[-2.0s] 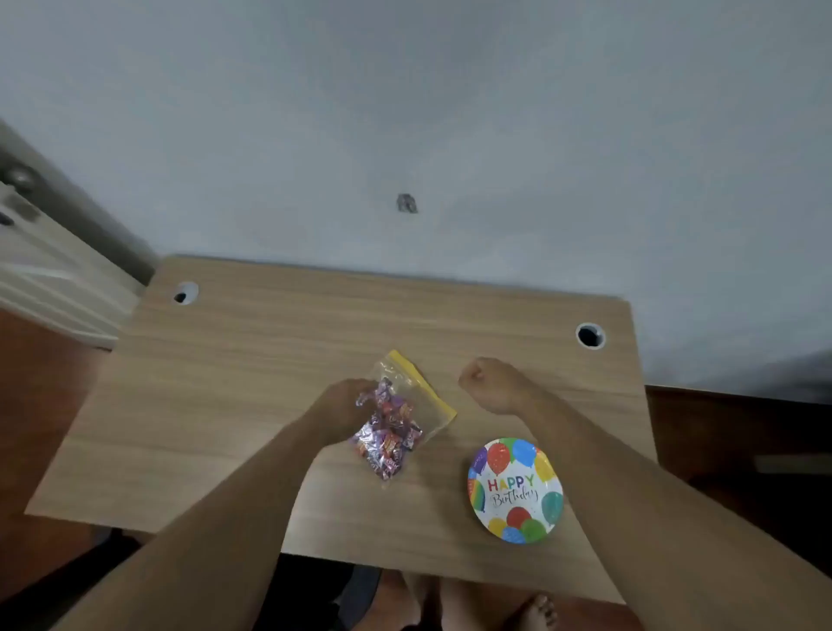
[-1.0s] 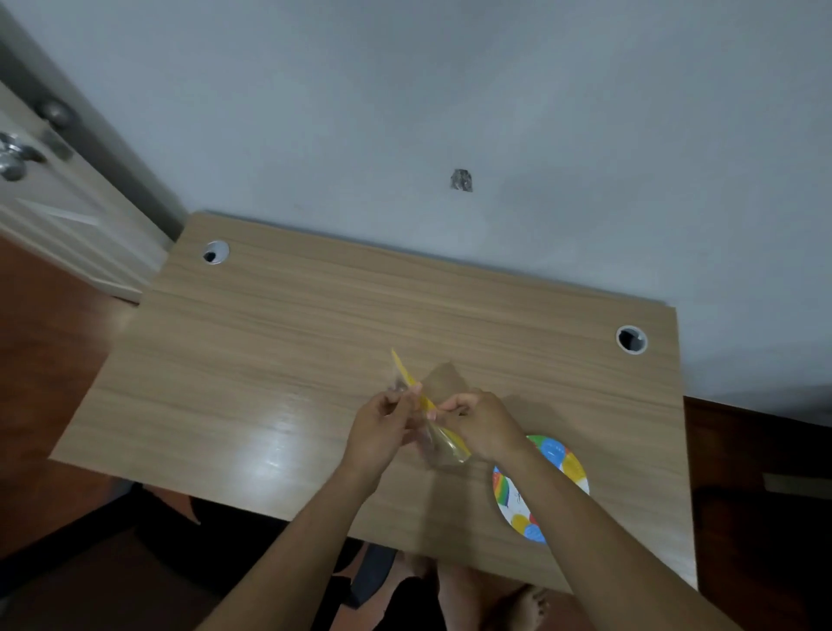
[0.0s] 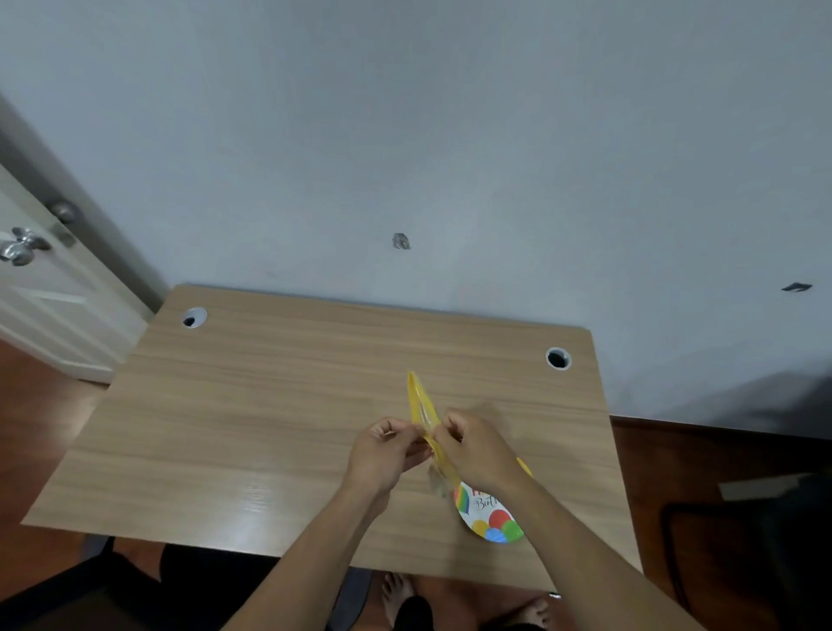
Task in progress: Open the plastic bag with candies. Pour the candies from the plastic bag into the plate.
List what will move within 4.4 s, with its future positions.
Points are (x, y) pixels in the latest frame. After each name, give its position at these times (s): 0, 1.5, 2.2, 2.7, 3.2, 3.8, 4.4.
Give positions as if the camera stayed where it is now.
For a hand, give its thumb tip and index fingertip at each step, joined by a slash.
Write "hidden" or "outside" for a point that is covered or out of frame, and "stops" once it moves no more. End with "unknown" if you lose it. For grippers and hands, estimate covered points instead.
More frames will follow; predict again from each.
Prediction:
clear zip bag with yellow seal: (433, 444) (491, 433) (514, 489) (504, 536) (503, 534) (510, 543) (516, 551)
pile of wrapped candies: hidden (483, 442) (513, 531) (498, 556) (490, 506) (492, 487) (496, 477)
left hand: (420, 433)/(419, 437) (470, 442)/(476, 425) (507, 474)/(497, 455) (497, 515)/(491, 508) (497, 516)/(499, 536) (506, 535)/(502, 553) (514, 539)/(503, 555)
right hand: (441, 430)/(457, 445) (508, 391)/(523, 407) (532, 481)/(525, 487) (512, 530)/(514, 542) (513, 536)/(509, 538) (525, 549)/(529, 546) (525, 539)/(534, 546)

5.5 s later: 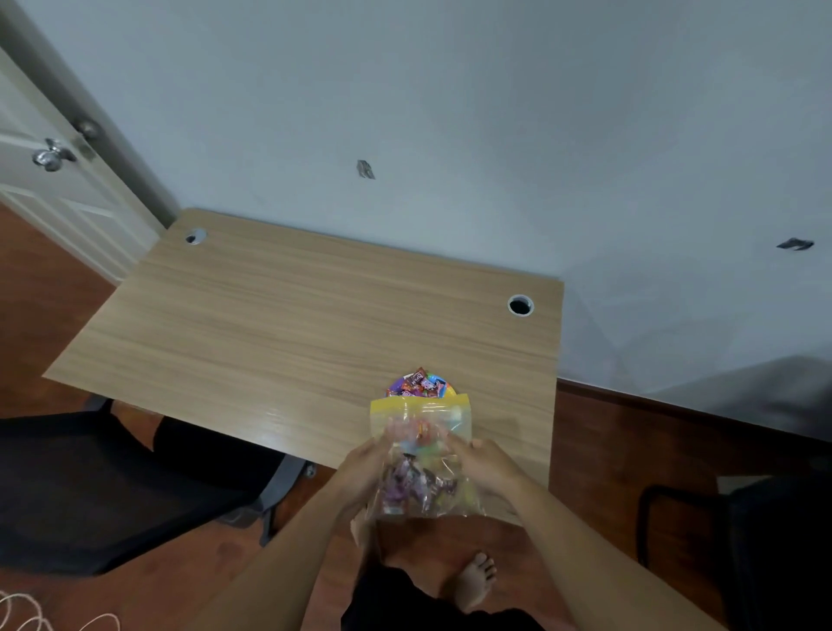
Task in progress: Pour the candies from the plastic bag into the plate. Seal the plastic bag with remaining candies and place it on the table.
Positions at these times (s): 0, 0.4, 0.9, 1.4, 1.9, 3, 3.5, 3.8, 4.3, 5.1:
clear zip bag with yellow seal: (424, 457) (410, 389) (380, 314) (346, 301) (342, 295) (339, 262) (333, 267) (330, 283) (308, 346) (312, 336)
left hand: (400, 420)/(413, 443) (364, 365)/(379, 376) (333, 277)/(338, 284) (307, 242)/(314, 240) (312, 244)/(311, 248) (280, 197)/(279, 209) (269, 208)/(264, 212) (265, 227)/(262, 231) (243, 305)/(242, 310) (282, 319)/(291, 315)
right hand: (443, 429)/(442, 456) (451, 388)/(438, 396) (389, 315)/(424, 280) (319, 252)/(329, 256) (310, 249)/(323, 258) (327, 232)/(341, 239) (344, 253)/(352, 256) (342, 264)/(371, 273) (321, 328)/(335, 331) (405, 361)/(404, 357)

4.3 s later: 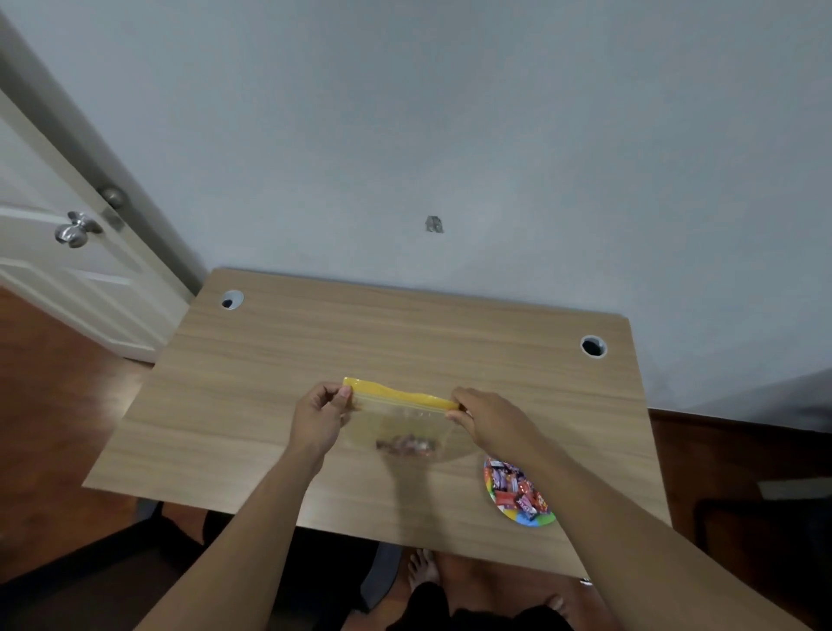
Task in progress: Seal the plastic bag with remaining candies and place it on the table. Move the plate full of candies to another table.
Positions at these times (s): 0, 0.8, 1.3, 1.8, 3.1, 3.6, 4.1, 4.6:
clear zip bag with yellow seal: (406, 422) (398, 406) (398, 406) (398, 406) (398, 406) (398, 406) hidden hidden
colorful birthday paper plate: (523, 487) (523, 487) (523, 487) (528, 477) (596, 464) (747, 531) outside outside
pile of wrapped candies: (516, 488) (516, 488) (516, 488) (521, 478) (588, 464) (735, 527) outside outside
left hand: (349, 392)/(352, 398) (386, 400)/(393, 393) (481, 435)/(483, 431) (508, 435)/(518, 430) (556, 426)/(558, 430) (695, 473)/(703, 480) outside outside
right hand: (447, 412)/(459, 412) (526, 432)/(519, 426) (575, 494)/(576, 491) (565, 503)/(564, 514) (656, 492)/(647, 492) outside/(824, 574) outside outside

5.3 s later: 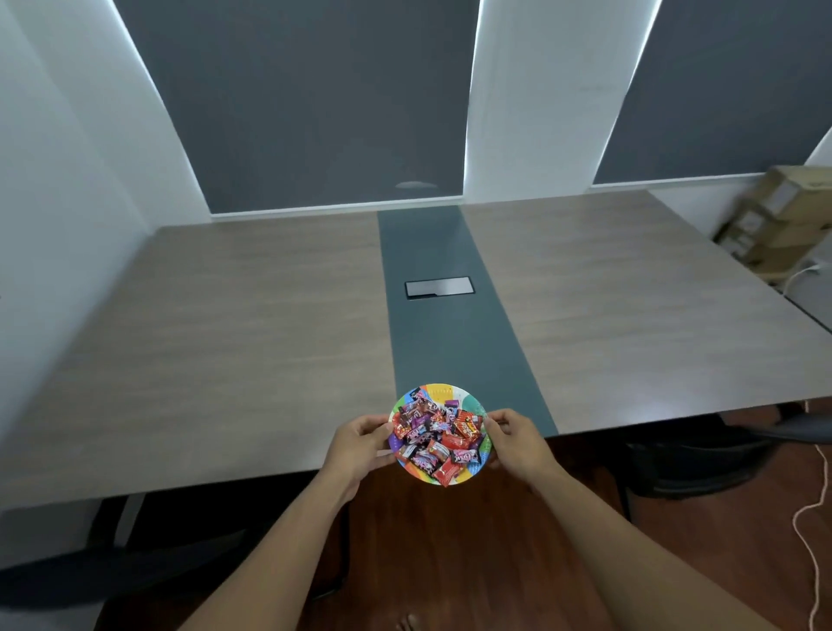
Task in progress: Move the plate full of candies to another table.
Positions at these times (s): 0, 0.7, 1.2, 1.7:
colorful birthday paper plate: (441, 435) (457, 321) (463, 282) (450, 278)
pile of wrapped candies: (437, 437) (455, 323) (462, 283) (449, 279)
left hand: (390, 425)/(395, 425) (423, 314)/(427, 315) (435, 277)/(437, 279) (425, 274)/(425, 276)
right hand: (487, 418)/(486, 425) (490, 311)/(488, 319) (489, 274)/(488, 280) (473, 271)/(472, 277)

